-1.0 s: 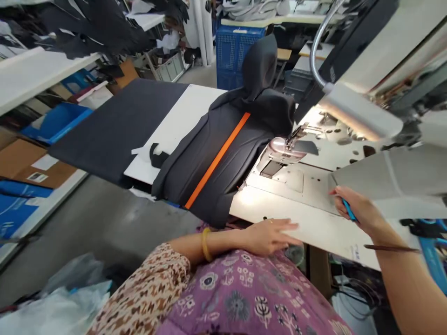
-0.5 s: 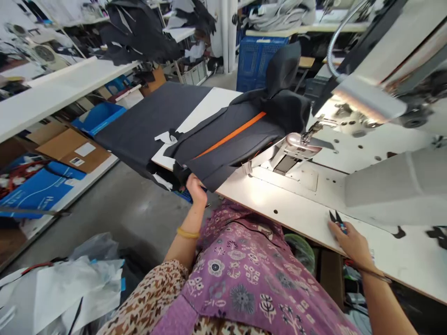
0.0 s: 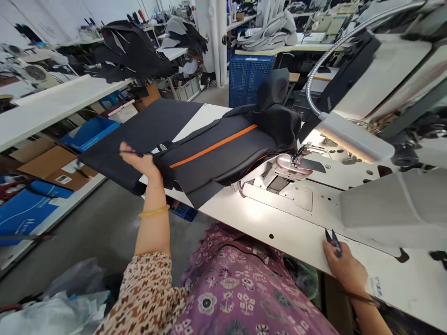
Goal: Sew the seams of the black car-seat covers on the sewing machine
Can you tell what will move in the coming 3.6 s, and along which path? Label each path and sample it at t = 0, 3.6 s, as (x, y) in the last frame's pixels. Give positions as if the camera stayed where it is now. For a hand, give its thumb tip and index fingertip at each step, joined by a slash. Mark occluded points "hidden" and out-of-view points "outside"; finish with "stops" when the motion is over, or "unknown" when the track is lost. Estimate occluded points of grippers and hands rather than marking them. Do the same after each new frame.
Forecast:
right hand: (325, 241)/(332, 246) (248, 238)/(240, 223)

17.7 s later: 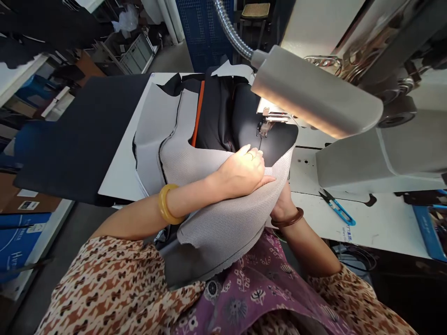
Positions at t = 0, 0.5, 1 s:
black seat cover with orange stripe and grey lining: (213, 156) (212, 150) (208, 148)
left hand: (268, 178)/(258, 164) (270, 170)/(256, 162) (266, 165)/(260, 154)

